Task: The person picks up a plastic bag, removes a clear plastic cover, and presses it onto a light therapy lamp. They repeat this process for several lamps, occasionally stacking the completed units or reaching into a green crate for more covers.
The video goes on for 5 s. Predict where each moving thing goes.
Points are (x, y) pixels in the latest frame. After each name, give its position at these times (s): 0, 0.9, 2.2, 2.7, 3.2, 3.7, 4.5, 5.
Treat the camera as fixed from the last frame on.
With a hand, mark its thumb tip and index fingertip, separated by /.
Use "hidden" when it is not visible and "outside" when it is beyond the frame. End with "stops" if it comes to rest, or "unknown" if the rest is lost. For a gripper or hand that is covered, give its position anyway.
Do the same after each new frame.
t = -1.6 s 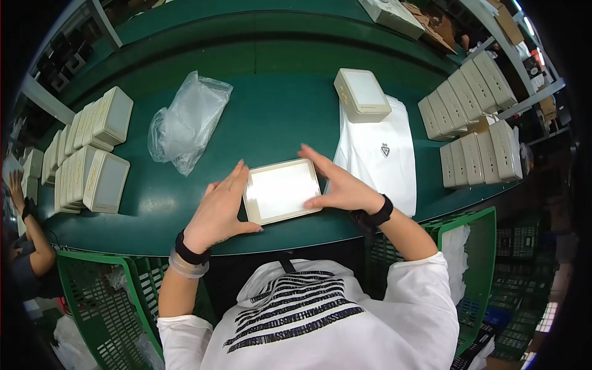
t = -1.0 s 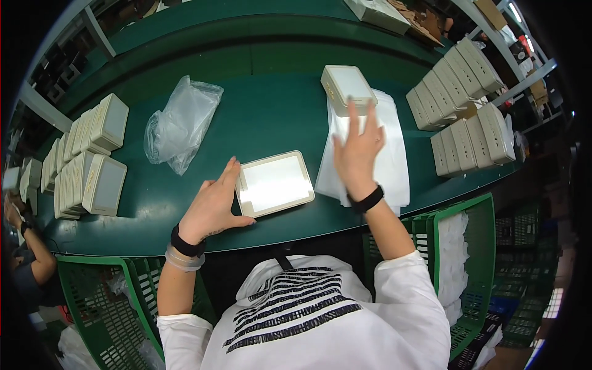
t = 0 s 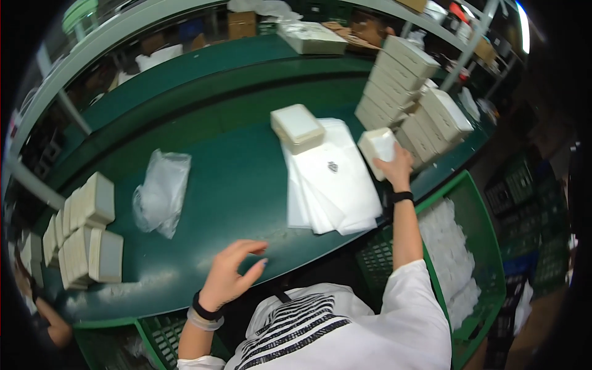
cream light therapy lamp: (105, 255) (106, 252) (257, 165) (249, 172) (248, 149) (238, 149) stops
cream light therapy lamp: (81, 255) (81, 255) (97, 270) (111, 244) (218, 214) (235, 203) (235, 199) (184, 182)
cream light therapy lamp: (100, 198) (100, 198) (100, 198) (100, 198) (100, 198) (100, 198) (102, 207) (175, 253)
left hand: (258, 263)/(261, 242) (114, 265)/(89, 257) (96, 270)/(68, 245) (112, 253)/(95, 238) (210, 196)/(211, 196) (183, 182)/(174, 172) (91, 220)/(85, 218) (136, 259)/(142, 250)
right hand: (375, 161)/(394, 142) (235, 273)/(207, 251) (268, 153)/(275, 144) (267, 188)/(246, 145) (261, 166)/(244, 134) (272, 145)/(266, 132) (238, 215)/(210, 180) (187, 199)/(169, 174)

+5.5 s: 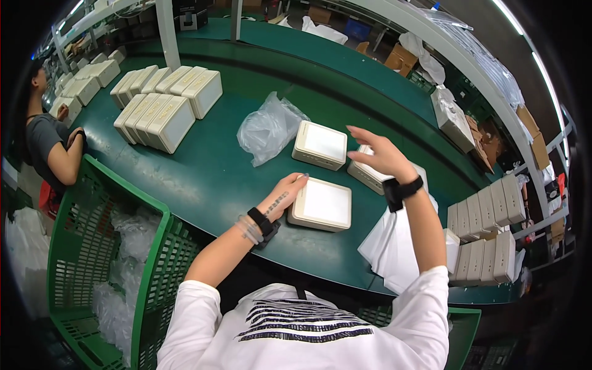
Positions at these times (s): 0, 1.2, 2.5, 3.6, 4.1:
cream light therapy lamp: (320, 145) (322, 144) (334, 147) (323, 155) (315, 151)
cream light therapy lamp: (321, 203) (310, 193) (362, 207) stops
cream light therapy lamp: (204, 92) (204, 92) (315, 195) (307, 218) (307, 218)
clear plastic bag: (269, 129) (269, 129) (269, 129) (269, 129) (279, 117)
left hand: (306, 176)/(309, 180) (271, 117)/(255, 92) (315, 193)/(324, 153) (317, 170)/(326, 133) (261, 122)/(248, 116)
right hand: (349, 160)/(351, 127) (325, 166)/(331, 124) (362, 235)/(383, 192) (371, 193)/(378, 152) (348, 157)/(348, 133)

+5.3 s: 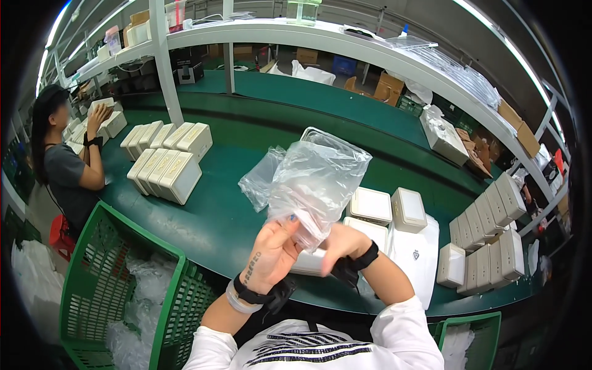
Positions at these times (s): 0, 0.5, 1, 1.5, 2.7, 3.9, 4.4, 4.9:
clear plastic bag: (317, 185) (306, 227) (140, 282) hidden hidden hidden hidden hidden
clear plastic cover: (324, 176) (335, 194) (354, 228) (319, 261) (306, 238) (303, 250) (307, 254) (311, 251)
clear plastic cover: (324, 176) (332, 193) (350, 227) (316, 258) (244, 291) (298, 308) (297, 310) (286, 332)
left hand: (292, 214)/(306, 207) (291, 242)/(304, 236) (118, 296)/(112, 293) (303, 309)/(266, 230) (249, 300)/(253, 286) (284, 308)/(279, 302) (283, 309)/(278, 305) (269, 332)/(270, 325)
right hand: (367, 190)/(315, 142) (398, 224)/(350, 148) (397, 217)/(361, 157) (353, 264)/(329, 179) (310, 282)/(319, 212) (312, 285)/(300, 230) (334, 284)/(331, 224) (317, 280)/(316, 232)

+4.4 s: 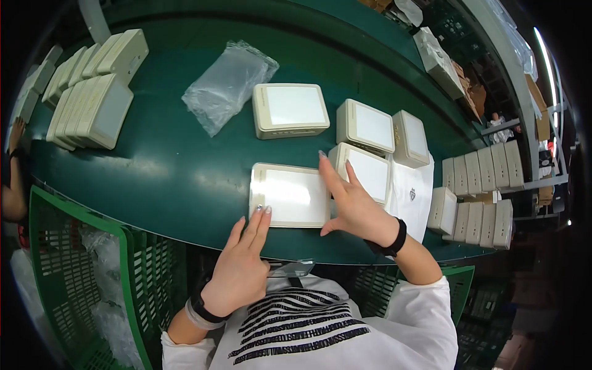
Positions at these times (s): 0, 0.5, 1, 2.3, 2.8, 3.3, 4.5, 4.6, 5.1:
cream light therapy lamp: (363, 172) (363, 172) (363, 172) (357, 171) (358, 171) (354, 175) (463, 204) stops
cream light therapy lamp: (290, 196) (292, 197) (453, 201) (452, 207) stops
clear plastic cover: (290, 194) (301, 201) (459, 200) (461, 207) (461, 207) (461, 207) hidden hidden hidden
clear plastic cover: (282, 268) (277, 300) (273, 264) (357, 169) (358, 170) (355, 174) (469, 203) stops
left hand: (264, 269)/(257, 263) (254, 304)/(254, 294) (267, 285)/(270, 279) (321, 195)/(319, 142) (325, 192)/(337, 133) (320, 194)/(334, 138) (312, 222)/(315, 205) (304, 226)/(307, 206) (297, 134)/(306, 82)
right hand: (323, 228)/(322, 150) (305, 229)/(306, 168) (447, 203)/(463, 196) (376, 202)/(363, 157) (374, 205)/(378, 151) (374, 209)/(383, 151) (456, 213)/(476, 212) (453, 205)/(477, 192) (362, 144)/(359, 101)

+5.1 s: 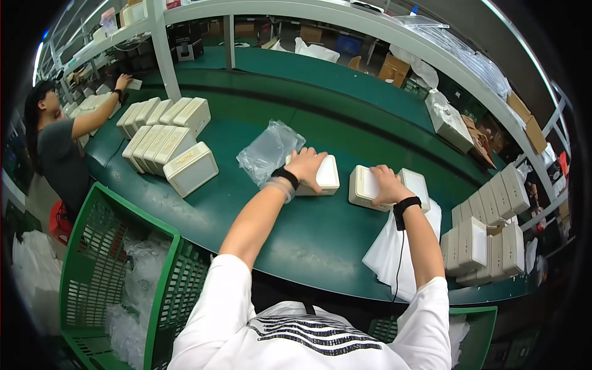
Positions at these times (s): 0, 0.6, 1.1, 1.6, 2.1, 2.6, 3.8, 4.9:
cream light therapy lamp: (370, 188) (366, 179) stops
cream light therapy lamp: (316, 174) (348, 229) (348, 229) (358, 221) (360, 223) (366, 222) stops
cream light therapy lamp: (191, 169) (191, 169) (203, 175) (301, 214) (307, 212) (305, 193) (311, 181) (311, 181)
cream light therapy lamp: (177, 148) (177, 148) (177, 148) (177, 148) (182, 147) (225, 182) (295, 229) (295, 229)
clear plastic bag: (269, 153) (269, 153) (269, 153) (269, 153) (269, 153) (269, 153) (297, 129) (290, 219)
clear plastic cover: hidden hidden hidden hidden hidden hidden (297, 130) (308, 180)
clear plastic cover: hidden hidden hidden hidden hidden hidden (297, 130) (308, 180)
left hand: (319, 194)/(327, 154) (329, 219)/(333, 184) (201, 175)/(200, 150) (309, 202)/(309, 198) (185, 156)/(170, 134) (210, 168)/(212, 163) (280, 110)/(272, 99) (277, 229)/(294, 206)
right hand: (374, 203)/(371, 167) (369, 197)/(367, 158) (353, 221)/(349, 182) (365, 244)/(358, 199) (355, 240)/(353, 200) (317, 214)/(303, 169) (287, 142)/(294, 117) (330, 269)/(297, 167)

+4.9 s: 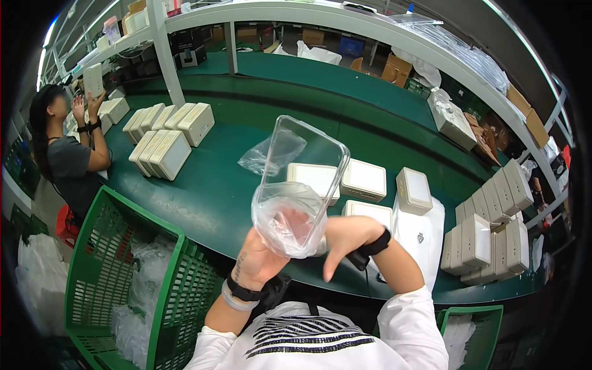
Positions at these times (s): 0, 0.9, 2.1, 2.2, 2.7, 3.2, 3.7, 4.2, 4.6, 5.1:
cream light therapy lamp: (296, 222) (296, 222) (296, 222) (296, 222) (292, 232) (290, 232) (291, 235) (294, 230) stops
clear plastic bag: (289, 219) (158, 267) hidden hidden hidden hidden hidden hidden hidden hidden
clear plastic cover: (303, 180) (330, 212) (332, 217) (300, 215) (292, 229) (289, 229) (291, 235) (294, 231) stops
clear plastic cover: (303, 180) (331, 212) (213, 266) (213, 275) (270, 288) (271, 286) (268, 284) (273, 290) (298, 232) (320, 201)
left hand: (275, 228)/(291, 206) (152, 246)/(135, 216) (218, 304)/(231, 247) (221, 318)/(220, 252) (264, 317)/(271, 262) (262, 309)/(274, 256) (258, 307)/(268, 257) (254, 325)/(253, 257) (300, 275)/(258, 228) (320, 283)/(303, 224)
right hand: (326, 266)/(294, 168) (353, 232)/(340, 150) (333, 251)/(323, 165) (300, 257)/(296, 181) (291, 262)/(272, 205) (295, 264)/(273, 207) (314, 268)/(305, 204) (327, 261)/(333, 212) (309, 294)/(322, 247) (321, 237)/(336, 172)

